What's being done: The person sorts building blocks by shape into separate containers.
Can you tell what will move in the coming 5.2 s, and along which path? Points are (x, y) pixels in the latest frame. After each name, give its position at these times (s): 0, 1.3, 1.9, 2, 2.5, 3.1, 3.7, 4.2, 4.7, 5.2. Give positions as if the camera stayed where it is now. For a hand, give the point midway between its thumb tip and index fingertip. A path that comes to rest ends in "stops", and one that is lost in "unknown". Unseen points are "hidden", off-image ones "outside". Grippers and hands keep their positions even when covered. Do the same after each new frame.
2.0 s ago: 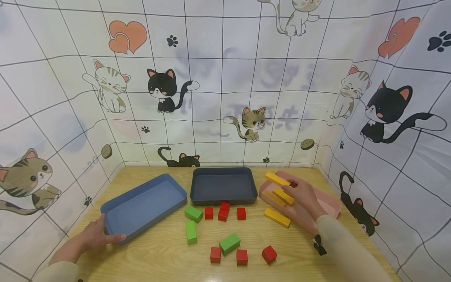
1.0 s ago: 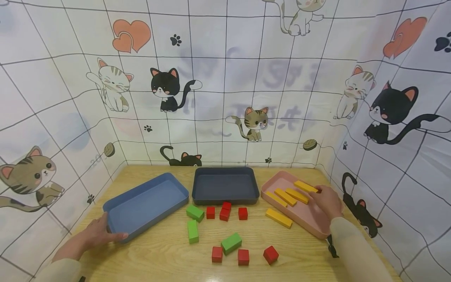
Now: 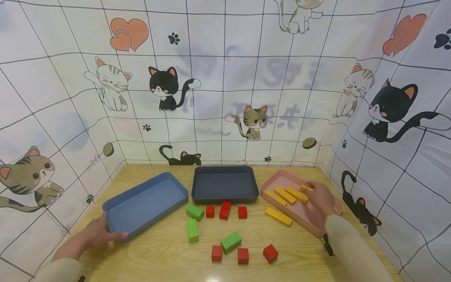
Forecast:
left hand: (117, 223) (119, 221) (120, 221) (120, 221) (125, 218) (147, 210) (183, 196) (194, 192) stops
right hand: (309, 186) (299, 187) (291, 189) (290, 190) (289, 194) (286, 197) (279, 199) (282, 203) (285, 214) (286, 222)

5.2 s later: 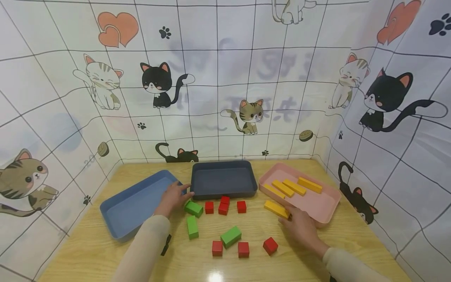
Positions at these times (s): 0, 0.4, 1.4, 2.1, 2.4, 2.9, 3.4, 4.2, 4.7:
long yellow block: (277, 209) (276, 211) (299, 197) (299, 206) stops
right hand: (284, 215) (285, 219) (306, 202) (309, 207) (304, 202) (290, 192) (278, 189) (253, 197) (245, 205)

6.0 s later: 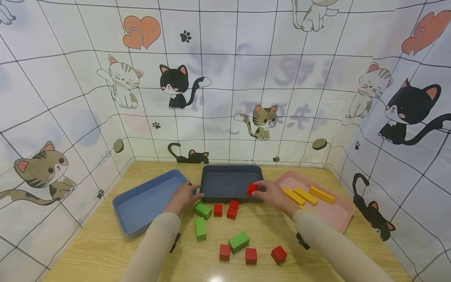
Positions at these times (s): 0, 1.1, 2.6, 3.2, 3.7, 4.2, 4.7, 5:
red cube: (252, 190) (245, 185) stops
right hand: (254, 190) (248, 181) (255, 188) (267, 207) (275, 221) (279, 238) (280, 248) (277, 247)

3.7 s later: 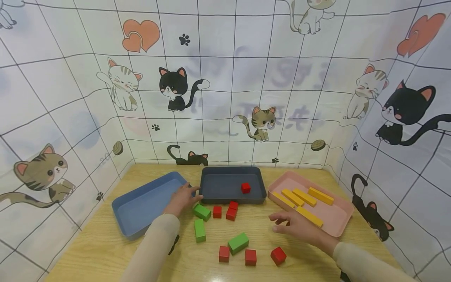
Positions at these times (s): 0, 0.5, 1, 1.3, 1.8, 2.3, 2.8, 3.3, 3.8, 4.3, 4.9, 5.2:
red cube: (278, 255) (278, 255) (278, 255) (274, 250) (271, 245) (259, 219) (256, 202) (251, 189) (247, 184) (241, 182) (231, 188) (230, 188)
right hand: (274, 222) (278, 239) (279, 249) (277, 248) (273, 244) (261, 218) (258, 201) (253, 189) (249, 184) (242, 182) (237, 179) (239, 179)

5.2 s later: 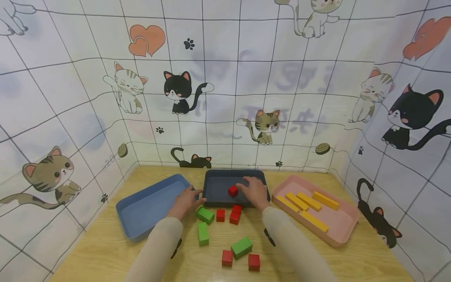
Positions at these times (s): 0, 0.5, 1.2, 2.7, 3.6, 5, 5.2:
right hand: (242, 182) (244, 182) (247, 184) (260, 216) (263, 243) (258, 259) (258, 257)

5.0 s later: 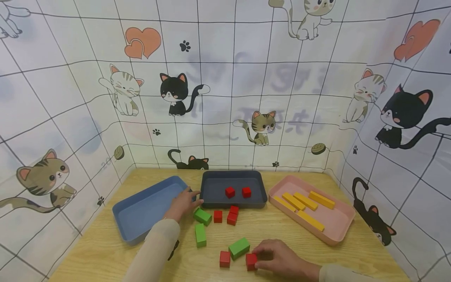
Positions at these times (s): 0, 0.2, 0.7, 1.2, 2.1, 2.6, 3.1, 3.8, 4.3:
red cube: (252, 262) (252, 259) (252, 246) (251, 226) (244, 191) (240, 189) (242, 191) (244, 195) (245, 195)
right hand: (256, 259) (256, 257) (256, 245) (255, 225) (247, 191) (243, 190) (245, 189) (247, 188) (255, 189)

